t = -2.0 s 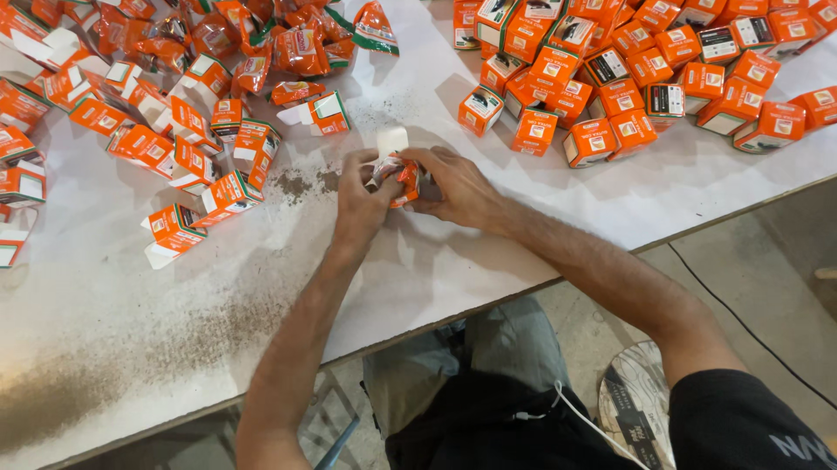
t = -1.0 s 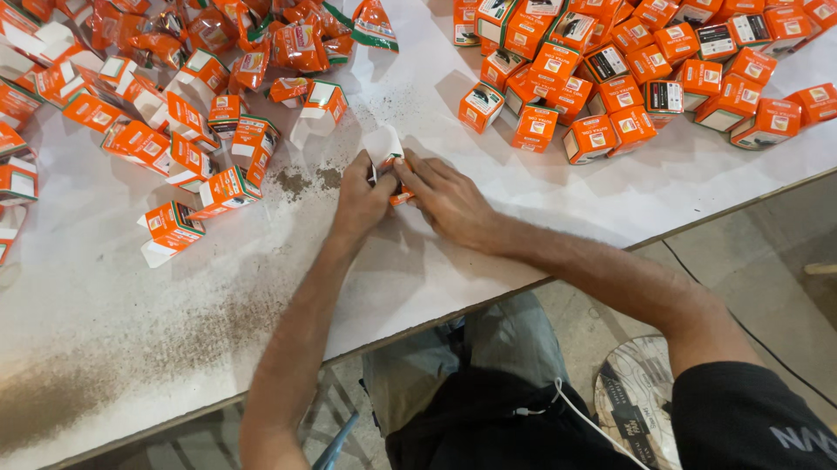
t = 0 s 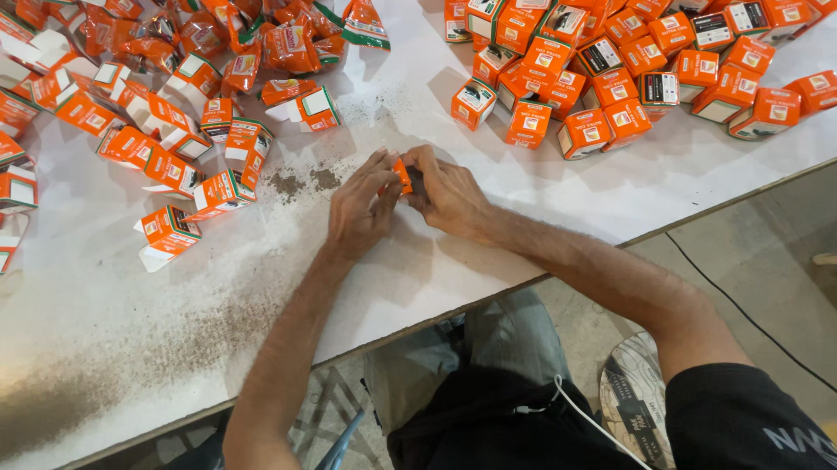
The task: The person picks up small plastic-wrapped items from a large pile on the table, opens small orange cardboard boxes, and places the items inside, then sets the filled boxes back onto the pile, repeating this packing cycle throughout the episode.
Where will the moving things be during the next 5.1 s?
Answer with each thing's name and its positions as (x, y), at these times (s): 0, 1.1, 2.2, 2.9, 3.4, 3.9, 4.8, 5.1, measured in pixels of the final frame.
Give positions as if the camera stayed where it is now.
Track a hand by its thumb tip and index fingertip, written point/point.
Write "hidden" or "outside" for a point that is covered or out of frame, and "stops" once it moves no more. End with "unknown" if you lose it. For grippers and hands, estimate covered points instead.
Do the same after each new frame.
small orange cardboard box: (405, 178) (447, 51) stops
small orange cardboard box: (313, 110) (395, 132) (397, 171) (389, 171) (390, 176) (395, 171) (447, 85) (447, 85)
orange plastic-wrapped item: (364, 25) (364, 25) (390, 168) (384, 168) (386, 169) hidden hidden hidden
small orange cardboard box: (247, 144) (247, 144) (247, 144) (247, 144) (247, 144) (247, 144) (274, 137) (401, 136)
left hand: (399, 185)/(396, 176) (375, 86)/(388, 57) (400, 191)/(388, 160) (388, 165)/(381, 150) (373, 158)/(384, 163) (390, 187)/(386, 163) (297, 149)/(275, 119) (330, 79)/(315, 67)
right hand: (404, 201)/(410, 161) (398, 164)/(400, 107) (401, 204)/(396, 165) (402, 201)/(403, 143) (408, 196)/(393, 158) (402, 195)/(405, 152) (406, 168)/(391, 118) (406, 168)/(407, 111)

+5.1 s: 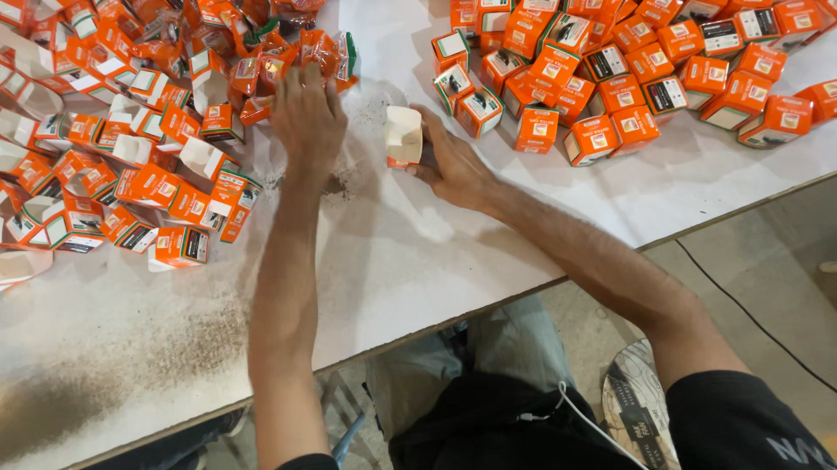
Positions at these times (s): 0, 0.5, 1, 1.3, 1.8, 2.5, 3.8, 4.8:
small orange cardboard box: (405, 140) (393, 166) (403, 176) (404, 180) (391, 177) (390, 183) (403, 180) (472, 44)
orange plastic-wrapped item: (316, 52) (332, 148) (395, 184) (400, 176) (379, 168) (380, 176) hidden hidden
small orange cardboard box: (239, 209) (239, 209) (239, 209) (239, 209) (239, 209) (239, 209) (239, 209) (390, 189)
left hand: (335, 82)/(320, 70) (333, 161)/(319, 143) (393, 190)/(383, 157) (394, 173)/(386, 160) (375, 161)/(373, 160) (381, 174)/(381, 161) (395, 201)/(394, 192) (372, 196)/(372, 163)
right hand: (410, 172)/(411, 114) (403, 191)/(395, 150) (414, 194)/(395, 158) (404, 204)/(393, 159) (404, 202)/(392, 151) (399, 201)/(397, 162) (405, 202)/(401, 152) (402, 167)/(375, 169)

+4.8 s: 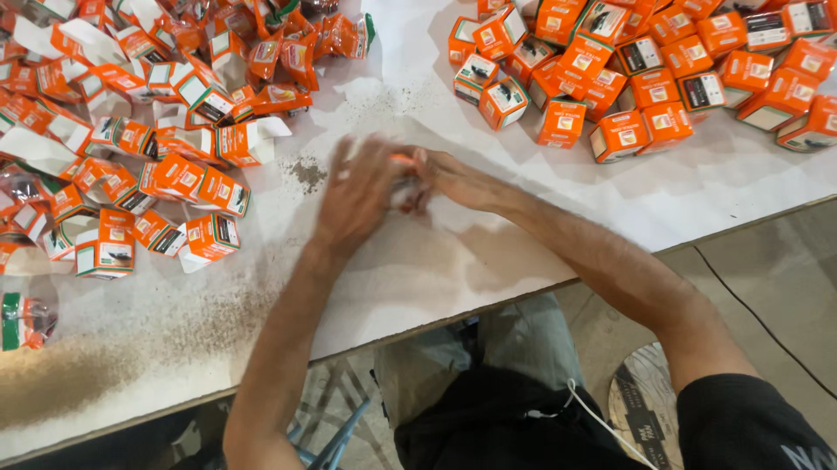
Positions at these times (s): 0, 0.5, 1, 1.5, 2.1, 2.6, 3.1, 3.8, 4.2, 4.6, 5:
small orange cardboard box: (407, 180) (407, 156) (418, 167) (420, 167) (413, 169) (412, 169) (421, 165) (551, 36) hidden hidden hidden
orange plastic-wrapped item: (279, 99) (276, 92) (348, 146) (410, 158) (405, 156) hidden hidden hidden hidden hidden hidden
small orange cardboard box: (249, 142) (249, 142) (249, 142) (249, 142) (249, 142) (249, 142) (249, 142) (255, 183) (432, 135) (426, 149) (424, 171)
orange plastic-wrapped item: (299, 61) (299, 61) (299, 61) (299, 61) (299, 61) (299, 61) (299, 61) (299, 61) (299, 61) (328, 92) (418, 172)
left hand: (387, 186)/(390, 152) (310, 114)/(279, 82) (365, 163)/(340, 137) (410, 167)/(405, 155) (404, 145)/(404, 138) (408, 152)/(409, 143) (414, 175)/(412, 161) (264, 166)/(262, 148) (388, 113)/(398, 112) (325, 105)/(332, 77) (397, 172)/(399, 168)
right hand: (420, 157)/(392, 158) (417, 185)/(410, 139) (420, 197)/(422, 150) (418, 199)/(419, 155) (428, 189)/(416, 145) (428, 190)/(413, 153) (423, 185)/(429, 140) (442, 142)/(458, 81) (421, 167)/(440, 107) (412, 179)/(414, 131) (421, 193)/(413, 150)

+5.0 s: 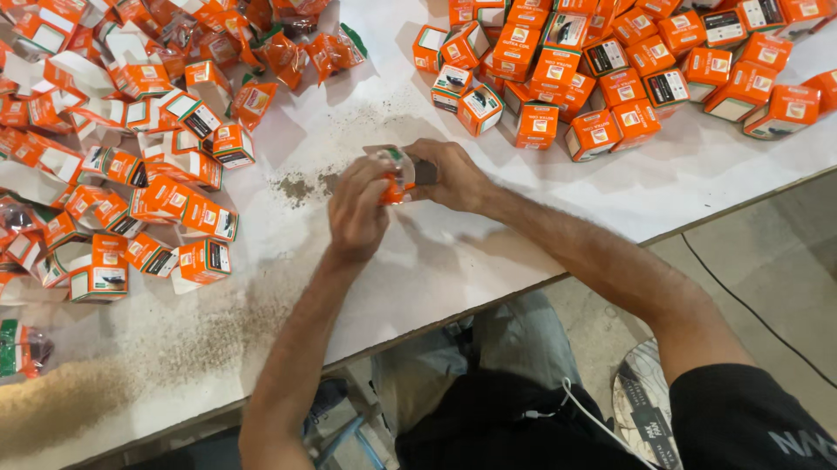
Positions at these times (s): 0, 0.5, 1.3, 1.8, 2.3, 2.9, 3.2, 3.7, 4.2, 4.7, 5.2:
small orange cardboard box: (190, 168) (190, 168) (190, 168) (190, 168) (190, 168) (290, 61) (400, 132) (404, 148) (401, 175) (393, 178) (386, 178)
orange plastic-wrapped item: (335, 52) (335, 52) (335, 52) (335, 52) (335, 52) (335, 52) (339, 47) (341, 128) (389, 175) (382, 172) (379, 175)
left hand: (384, 180)/(384, 177) (384, 171)/(372, 155) (385, 167)/(388, 157) (394, 187)/(391, 172) (400, 210)/(396, 188) (328, 116)/(313, 83) (357, 98)/(342, 39) (354, 127)/(341, 112) (392, 186)/(383, 160) (382, 171)/(379, 163) (358, 181)/(375, 168)
right hand: (409, 200)/(399, 159) (403, 208)/(396, 163) (404, 197)/(395, 171) (400, 199)/(411, 155) (413, 194)/(398, 180) (396, 177)/(395, 125) (408, 164)/(410, 118) (406, 184)/(402, 142) (399, 205)/(390, 164) (397, 212)/(388, 161) (405, 203)/(389, 172)

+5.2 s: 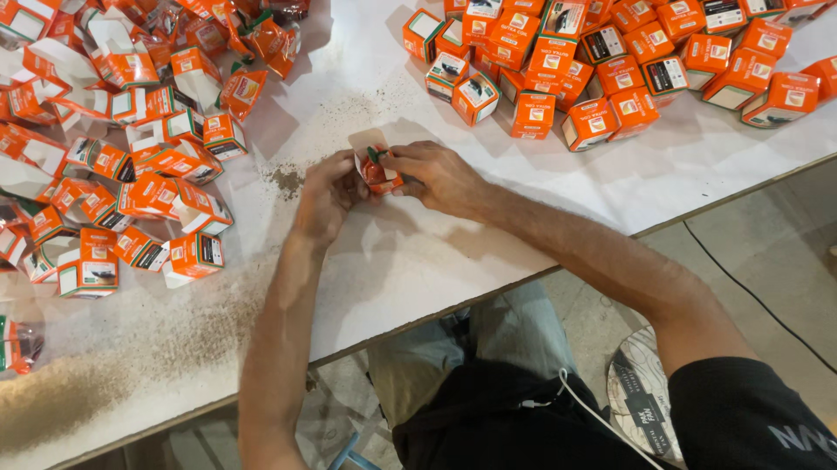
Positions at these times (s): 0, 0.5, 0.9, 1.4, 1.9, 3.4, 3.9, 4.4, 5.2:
small orange cardboard box: (381, 170) (388, 171) (393, 169) (393, 134) (373, 64) stops
small orange cardboard box: (224, 136) (224, 136) (224, 136) (224, 136) (375, 131) (398, 166) (389, 170) (384, 171) (394, 168)
orange plastic-wrapped item: (242, 91) (242, 91) (242, 91) (242, 91) (242, 91) (383, 161) (375, 161) hidden hidden
left hand: (352, 172)/(370, 160) (384, 181)/(383, 160) (386, 180)/(384, 169) (343, 170)/(326, 138) (368, 177)/(385, 144) (375, 167)/(374, 163) (377, 158)/(378, 149) (375, 156)/(378, 146) (387, 187)/(386, 177)
right hand: (400, 194)/(384, 163) (395, 193)/(405, 151) (395, 194)/(405, 150) (396, 151)/(393, 101) (388, 175)/(379, 118) (395, 194)/(386, 143) (401, 189)/(384, 148) (400, 190)/(380, 155) (395, 190)/(401, 147)

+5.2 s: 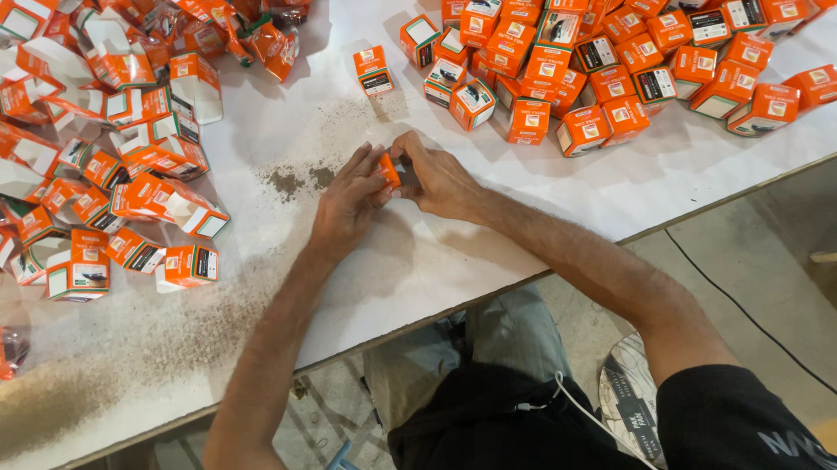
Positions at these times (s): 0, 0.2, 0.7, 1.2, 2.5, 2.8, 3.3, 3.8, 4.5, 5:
small orange cardboard box: (196, 211) (196, 211) (201, 209) (381, 158) (371, 169) (380, 182) (378, 178) (388, 174) hidden hidden
orange plastic-wrapped item: (273, 48) (273, 48) (273, 48) (267, 32) (373, 172) (368, 170) hidden hidden hidden hidden
small orange cardboard box: hidden hidden hidden (163, 197) (163, 197) (163, 197) (163, 197) (163, 197) (177, 195) (381, 153)
left hand: (383, 191)/(382, 181) (376, 199)/(389, 178) (225, 200)/(204, 185) (285, 60)/(294, 15) (371, 173)/(361, 166) (370, 174)/(366, 170) (366, 170)/(366, 156) (380, 194)/(378, 180) (200, 183)/(181, 180) (266, 42)/(261, 31)
right hand: (391, 194)/(397, 152) (396, 195)/(386, 139) (387, 172)/(388, 107) (381, 190)/(377, 133) (387, 202)/(383, 150) (396, 197)/(374, 162) (390, 200)/(386, 170) (388, 199)/(392, 159) (379, 183)/(373, 131) (381, 191)/(380, 129)

